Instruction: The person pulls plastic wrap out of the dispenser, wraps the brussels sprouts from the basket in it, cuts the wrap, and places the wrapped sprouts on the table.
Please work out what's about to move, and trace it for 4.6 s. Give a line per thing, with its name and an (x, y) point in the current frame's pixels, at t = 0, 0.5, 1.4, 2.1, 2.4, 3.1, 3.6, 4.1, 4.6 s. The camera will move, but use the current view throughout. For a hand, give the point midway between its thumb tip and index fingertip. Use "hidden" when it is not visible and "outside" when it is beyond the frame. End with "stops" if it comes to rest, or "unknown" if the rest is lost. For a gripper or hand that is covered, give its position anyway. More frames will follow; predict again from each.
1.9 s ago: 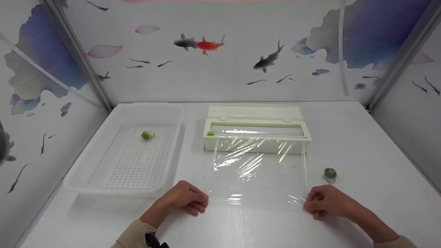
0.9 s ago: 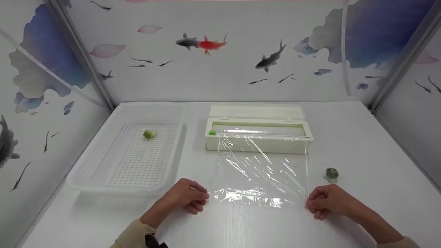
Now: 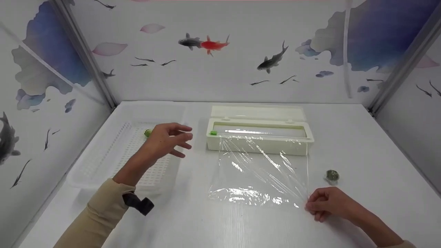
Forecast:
brussels sprout: (148, 132) (148, 132) (148, 132) (148, 132) (148, 132) (151, 132) (152, 118) (156, 109) (170, 102)
left hand: (196, 135) (178, 113) (157, 106) (151, 119) (148, 121) (153, 129) (155, 116) (160, 108) (172, 101)

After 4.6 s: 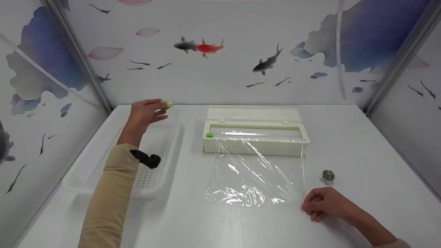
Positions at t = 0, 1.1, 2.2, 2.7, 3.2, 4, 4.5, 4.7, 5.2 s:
brussels sprout: (165, 105) (223, 127) (262, 183) (261, 189) (261, 193) stops
left hand: (168, 104) (225, 128) (264, 182) (262, 190) (262, 193) (220, 201) (219, 200) (220, 198) (219, 191)

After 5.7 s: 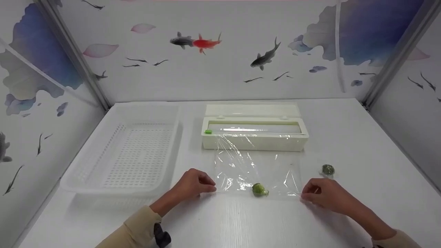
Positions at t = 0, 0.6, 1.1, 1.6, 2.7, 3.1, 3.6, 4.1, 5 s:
brussels sprout: (259, 189) (259, 189) (259, 189) (259, 188) (259, 181) (259, 181) (259, 179) (260, 177) (260, 174)
clear plastic wrap sheet: (258, 168) (257, 168) (257, 168) (258, 166) (258, 161) (258, 159) (258, 159) (259, 158) (259, 155)
left hand: (218, 187) (243, 185) (256, 189) (261, 189) (261, 181) (260, 175) (260, 179) (260, 177) (258, 171)
right hand: (305, 197) (286, 190) (270, 190) (264, 190) (266, 180) (264, 182) (264, 179) (265, 179) (263, 174)

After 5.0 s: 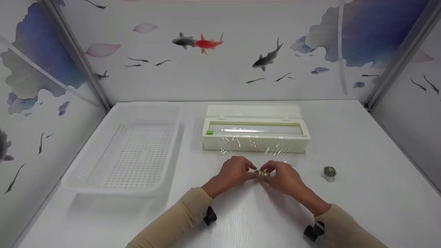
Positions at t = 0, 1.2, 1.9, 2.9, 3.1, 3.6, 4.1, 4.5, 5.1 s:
brussels sprout: (261, 175) (261, 171) (261, 169) (260, 163) (259, 162) (259, 159) (259, 158) stops
clear plastic wrap sheet: (260, 156) (260, 154) (260, 152) (260, 150) (260, 150) (260, 149) (259, 148) stops
left hand: (259, 173) (260, 169) (261, 170) (260, 162) (260, 160) (259, 159) (257, 157) stops
right hand: (264, 175) (265, 171) (264, 170) (266, 163) (265, 161) (266, 159) (266, 157) (266, 154) (267, 153)

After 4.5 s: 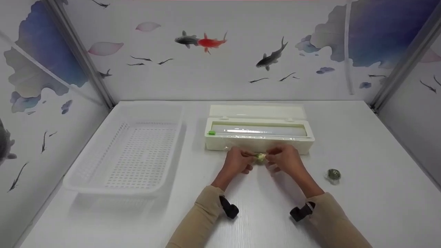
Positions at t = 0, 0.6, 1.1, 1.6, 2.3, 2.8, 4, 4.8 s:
clear plastic wrap sheet: (261, 149) (259, 150) (244, 161) stops
green slide cutter: (212, 133) (212, 133) (212, 133) (212, 133) (212, 133) (212, 133) (212, 133) (226, 134)
left hand: (259, 158) (259, 157) (229, 146) (218, 138) (219, 133) (218, 134) stops
right hand: (269, 156) (270, 154) (271, 143) (242, 136) (222, 128) (217, 127) (214, 133) (230, 135)

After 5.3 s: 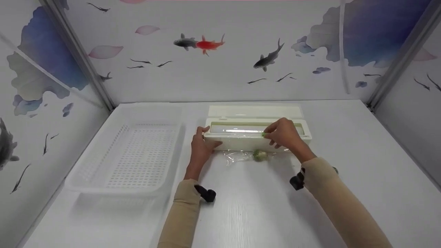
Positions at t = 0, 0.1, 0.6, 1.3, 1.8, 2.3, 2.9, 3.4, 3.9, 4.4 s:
green slide cutter: (265, 134) (271, 134) (291, 136) (304, 136) stops
left hand: (218, 136) (219, 136) (218, 136) (219, 136) (220, 137) (227, 138) (227, 141) (227, 141) (228, 154) (226, 163)
right hand: (267, 135) (274, 136) (294, 136) (308, 137) (310, 137) (301, 139) (300, 142) (297, 143) (295, 156) (298, 164)

